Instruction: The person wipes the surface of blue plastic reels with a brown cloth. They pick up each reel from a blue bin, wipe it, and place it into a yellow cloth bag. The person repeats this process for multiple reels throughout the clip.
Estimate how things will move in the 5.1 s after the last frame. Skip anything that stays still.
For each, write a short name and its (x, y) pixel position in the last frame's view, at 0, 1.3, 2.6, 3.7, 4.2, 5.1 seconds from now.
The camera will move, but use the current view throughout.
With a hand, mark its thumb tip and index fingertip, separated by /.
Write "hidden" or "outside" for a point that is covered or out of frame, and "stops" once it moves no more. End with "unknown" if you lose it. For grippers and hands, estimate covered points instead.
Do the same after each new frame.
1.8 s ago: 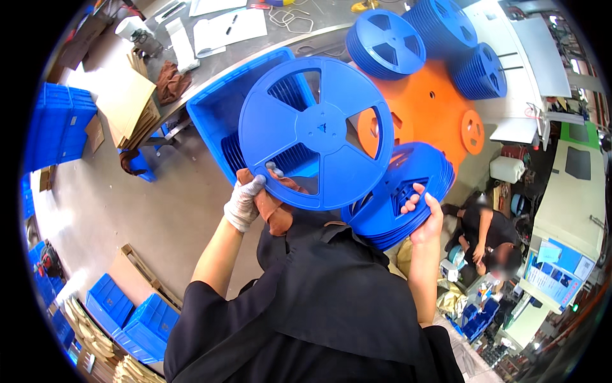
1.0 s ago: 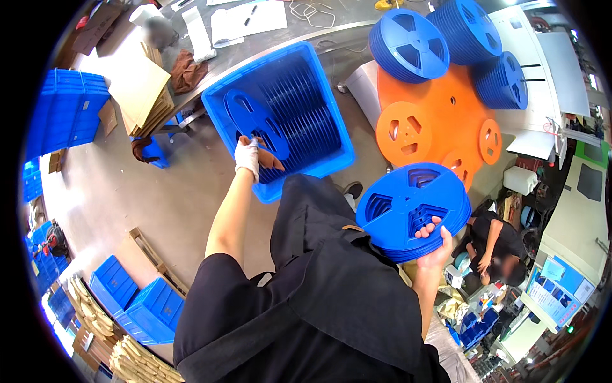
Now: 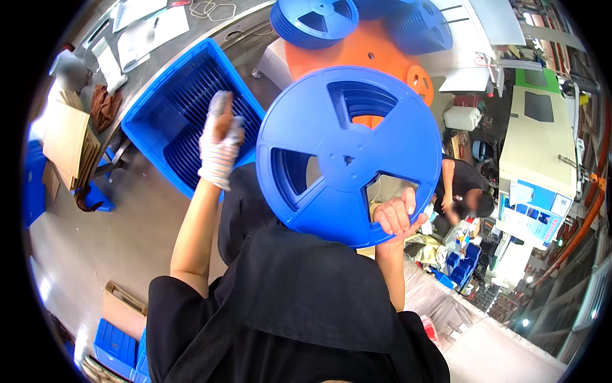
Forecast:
brown wiping cloth: (224, 120) (262, 213) (194, 175) (311, 154) (258, 160) (265, 210)
stack of blue plastic reels: (349, 159) (347, 168) (349, 176) (312, 164) (320, 174) (366, 145)
blue plastic reel: (348, 159) (333, 152) (174, 144) hidden hidden hidden
blue plastic reel: hidden hidden (342, 171) (303, 159) (310, 166) (304, 141)
left hand: (241, 121)/(228, 95) (271, 202)/(279, 190) (182, 159)/(176, 163) (329, 179)/(335, 149) (270, 173)/(275, 147) (282, 210)/(282, 194)
right hand: (428, 216)/(413, 211) (425, 175)/(395, 161) (384, 180)/(374, 175) (403, 214)/(384, 213) (399, 209)/(384, 206) (407, 114)/(376, 114)

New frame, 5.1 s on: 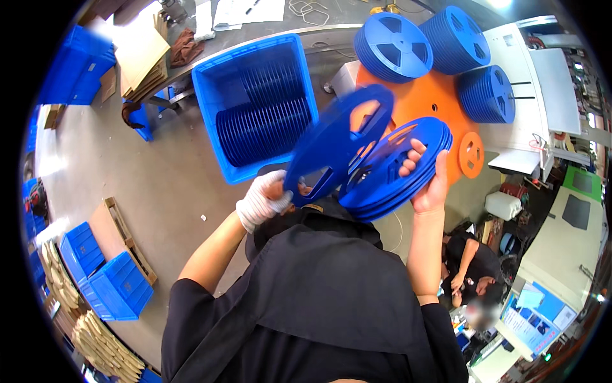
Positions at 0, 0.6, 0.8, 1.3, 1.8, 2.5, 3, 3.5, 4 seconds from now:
brown wiping cloth: (277, 190) (246, 195) (228, 162) (237, 110) (243, 115) (246, 110) (230, 107) (239, 109) (238, 108)
stack of blue plastic reels: (395, 169) (400, 167) (395, 150) (362, 147) (344, 156) (336, 158) (339, 154) (339, 156) hidden
blue plastic reel: (339, 144) (280, 126) (241, 118) (237, 89) (245, 97) (247, 92) (243, 81) stops
blue plastic reel: (390, 163) (395, 162) (391, 145) (356, 146) (337, 157) (330, 159) (333, 155) (333, 157) hidden
left hand: (292, 197)/(299, 183) (236, 181)/(240, 168) (225, 149)/(225, 144) (238, 103)/(236, 100) (245, 102)/(242, 103) (246, 101)/(245, 100) (232, 93)/(227, 93) (241, 96)/(238, 95) (243, 93)/(239, 94)
right hand: (443, 152)/(415, 143) (429, 154)/(417, 153) (424, 145)/(412, 142) (386, 156)/(378, 157) (358, 173)/(352, 175) (347, 173)/(342, 178) stops

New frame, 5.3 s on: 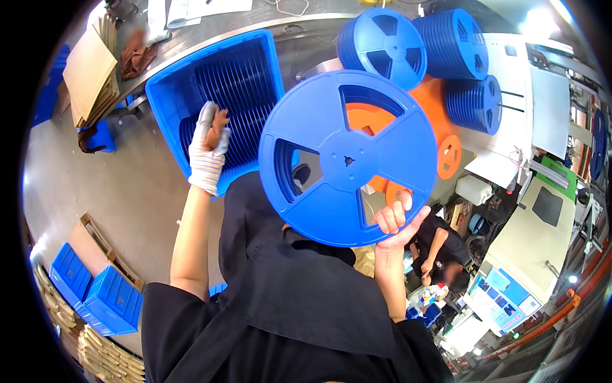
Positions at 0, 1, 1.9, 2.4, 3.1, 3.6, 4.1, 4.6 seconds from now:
brown wiping cloth: (217, 126) (259, 186) (221, 243) (198, 228) (204, 164) (213, 155) (222, 182) (239, 226)
stack of blue plastic reels: (348, 160) (367, 181) (386, 168) (357, 165) (348, 181) (367, 158) (359, 154) hidden
blue plastic reel: (348, 160) (368, 170) (250, 153) (215, 144) (193, 123) hidden hidden hidden
blue plastic reel: hidden hidden (377, 167) (349, 163) (340, 180) (353, 155) (359, 160) (293, 125)
left hand: (228, 133)/(214, 107) (272, 184)/(280, 163) (205, 222)/(214, 201) (182, 208)/(189, 193) (196, 144)/(194, 150) (215, 140)/(206, 124) (255, 176)/(286, 171) (234, 200)/(241, 190)
right hand: (434, 208)/(409, 207) (455, 208)/(435, 207) (413, 160)/(395, 148) (392, 169)/(374, 158) (370, 189)/(357, 181) (426, 211)/(401, 181) (452, 208)/(434, 182) (460, 200)/(410, 158)

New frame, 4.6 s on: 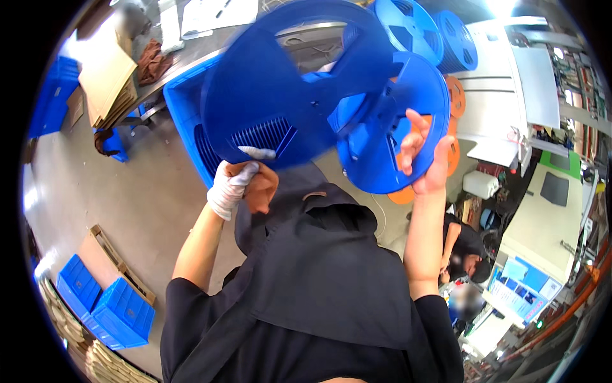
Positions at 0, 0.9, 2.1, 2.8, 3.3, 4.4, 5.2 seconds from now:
brown wiping cloth: (260, 190) (216, 200) (246, 134) (249, 166) (252, 191) (216, 191) (227, 159)
blue plastic reel: (308, 96) (209, 124) hidden hidden hidden hidden hidden
blue plastic reel: (390, 123) (332, 140) (351, 109) (342, 98) (302, 116) (188, 140) (209, 126)
left hand: (256, 163)/(263, 156) (205, 179)/(207, 175) (246, 126)/(250, 101) (265, 148)/(279, 129) (249, 168)/(259, 162) (200, 177)/(198, 174) (221, 145)/(217, 143)
right hand: (457, 140)/(408, 114) (368, 136)/(352, 145) (431, 139)/(411, 145) (440, 118)/(413, 112) (428, 121)/(399, 111) (348, 180)/(339, 183) (350, 181)/(345, 181)

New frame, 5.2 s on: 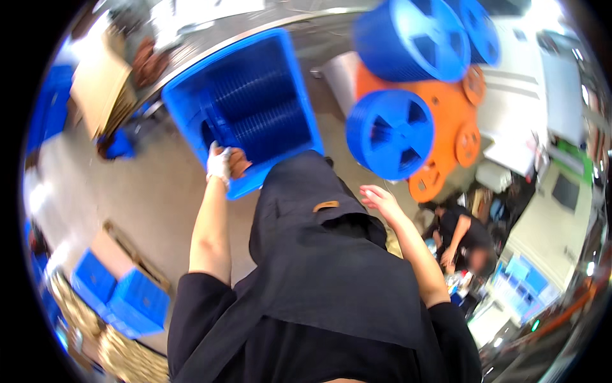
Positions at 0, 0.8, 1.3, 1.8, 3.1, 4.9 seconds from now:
brown wiping cloth: (237, 163) (271, 196) hidden hidden (356, 188) (233, 228)
stack of blue plastic reels: (390, 134) (390, 134) (375, 130) (365, 125) (337, 175) (370, 160)
blue plastic reel: (399, 135) (399, 135) (382, 130) (371, 127) (327, 182) (236, 141)
left hand: (230, 149)/(225, 146) (274, 182)/(276, 184) (291, 208)/(282, 199) (297, 220)/(287, 211) (369, 227)/(387, 205) (216, 206)/(224, 193)
right hand: (366, 191)/(360, 188) (389, 187)/(399, 175) (383, 185)/(384, 167) (371, 168)/(369, 157) (427, 229)/(405, 220) (412, 167)/(396, 168)

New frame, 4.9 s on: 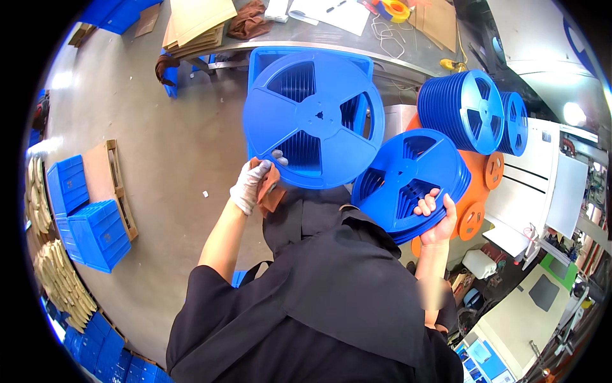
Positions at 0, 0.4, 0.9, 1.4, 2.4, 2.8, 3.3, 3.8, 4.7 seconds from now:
brown wiping cloth: (270, 190) (274, 156) (278, 151) (271, 155) (299, 192) (278, 192) (262, 164) (272, 148) (308, 148)
stack of blue plastic reels: (411, 185) (416, 192) (418, 196) (423, 179) (417, 198) (412, 190) (410, 192) (412, 193) (410, 174)
blue plastic reel: (318, 117) (264, 109) (276, 105) hidden hidden hidden hidden hidden hidden
blue plastic reel: (403, 173) (408, 181) (412, 185) (420, 169) (366, 140) (333, 132) (252, 110) (267, 101) hidden
left hand: (269, 161)/(278, 155) (269, 140)/(261, 138) (274, 137)/(274, 133) (305, 159)/(319, 141) (313, 174)/(318, 169) (286, 166)/(292, 161) (256, 147)/(257, 144) (268, 131)/(261, 127) (330, 176)/(353, 168)
right hand: (447, 196)/(435, 192) (445, 209)/(434, 204) (445, 215)/(435, 208) (477, 212)/(465, 206) (454, 202)/(439, 188) (451, 205)/(437, 191) (449, 207)/(436, 194) (447, 212)/(435, 199) (472, 213)/(459, 208)

